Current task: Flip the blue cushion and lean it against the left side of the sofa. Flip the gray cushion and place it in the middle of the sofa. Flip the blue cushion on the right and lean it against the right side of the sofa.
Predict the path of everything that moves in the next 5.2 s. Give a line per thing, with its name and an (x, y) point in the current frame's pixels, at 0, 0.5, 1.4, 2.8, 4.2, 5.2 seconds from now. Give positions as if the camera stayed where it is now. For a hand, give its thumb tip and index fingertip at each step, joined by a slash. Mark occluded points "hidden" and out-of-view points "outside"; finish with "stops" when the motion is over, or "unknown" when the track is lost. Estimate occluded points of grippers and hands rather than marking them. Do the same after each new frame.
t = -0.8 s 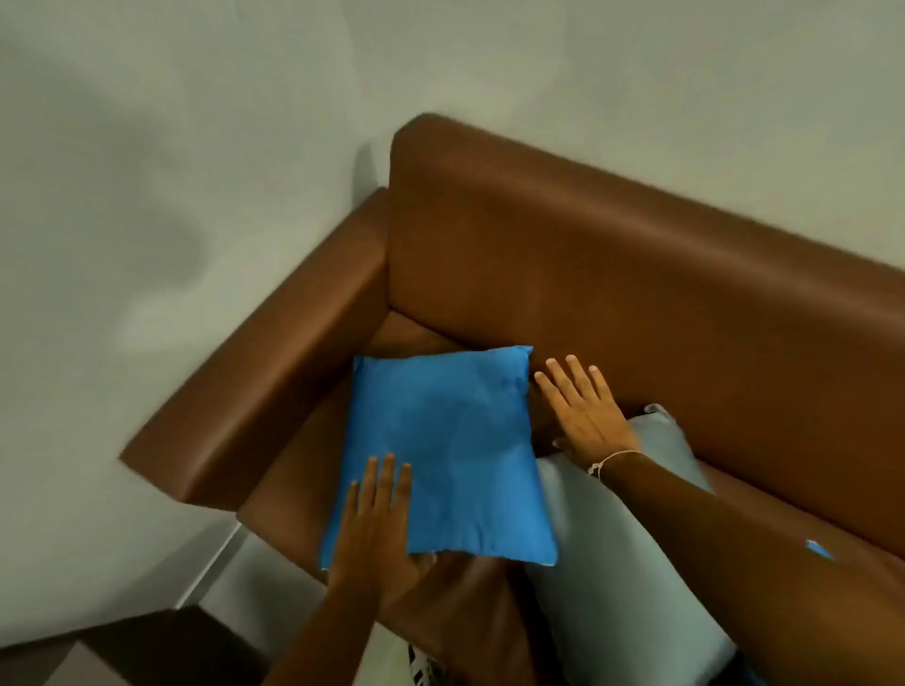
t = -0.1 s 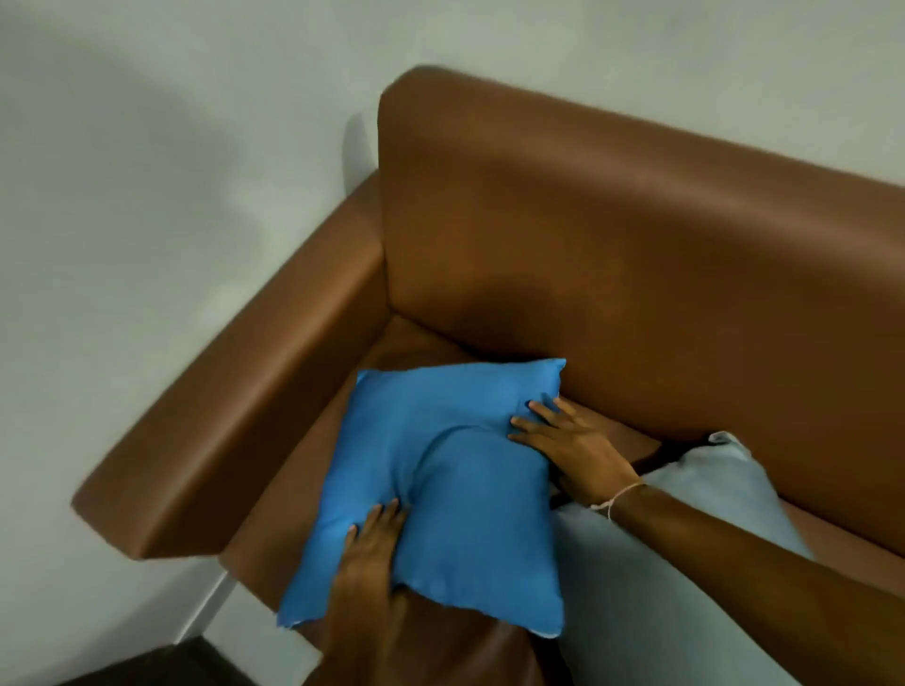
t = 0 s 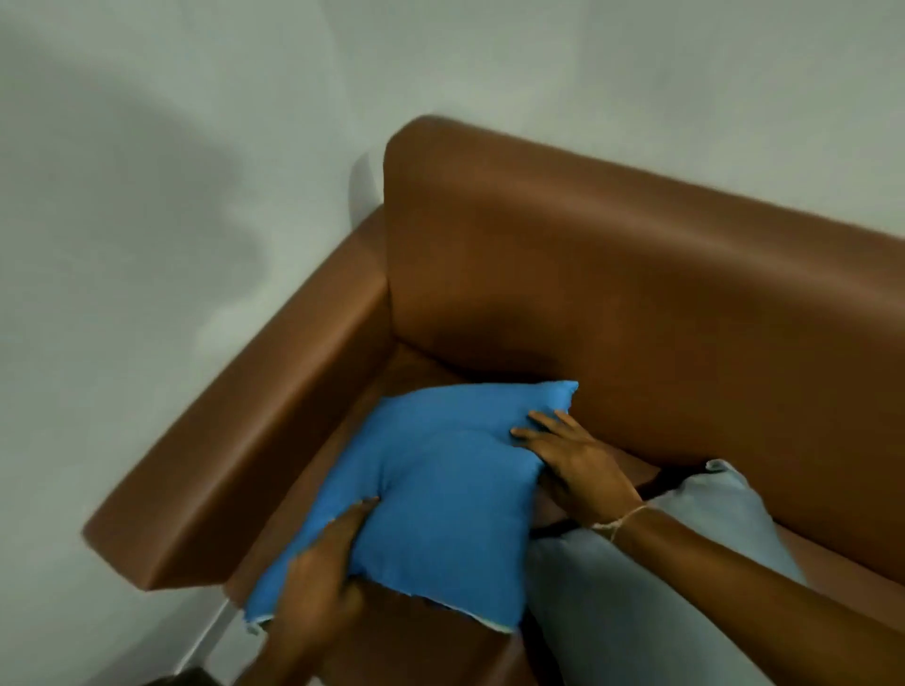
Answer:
blue cushion with navy fan-patterned side: (431, 498) (442, 293) (440, 318) stops
gray cushion with cream floral side: (653, 594) (653, 594) (653, 637) (713, 441) (794, 456) (794, 456)
left hand: (372, 563)/(376, 495) (382, 243)/(385, 237) outside/(577, 622) (691, 373)/(663, 380) outside outside
right hand: (541, 468)/(518, 440) (522, 267)/(537, 293) outside/(751, 664) (894, 407)/(896, 414) outside outside

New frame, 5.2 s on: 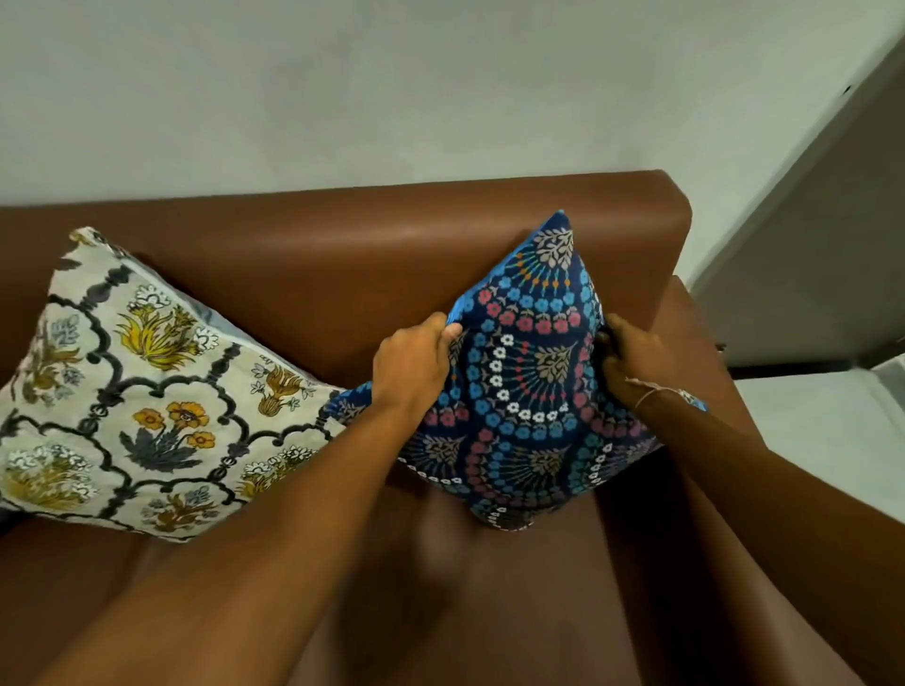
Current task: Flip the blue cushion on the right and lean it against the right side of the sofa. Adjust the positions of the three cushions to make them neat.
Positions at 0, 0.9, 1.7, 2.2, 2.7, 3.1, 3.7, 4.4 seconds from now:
gray cushion with cream floral side: (149, 403) (149, 403) (149, 403) (149, 403) (102, 418) (158, 401) (125, 394) (131, 393)
blue cushion with navy fan-patterned side: (523, 389) (568, 386) (568, 386) (568, 386) (568, 386) (568, 386) (568, 386) (521, 389)
left hand: (455, 323)/(434, 346) (97, 318)/(58, 256) outside outside (5, 461)/outside (92, 451)/(25, 394) (94, 444)/outside (461, 443)/(413, 318)
right hand: (610, 346)/(604, 335) (337, 278)/(362, 241) outside outside (36, 379)/(96, 278) (198, 424)/(238, 360) (186, 438)/(243, 331) (580, 447)/(625, 323)

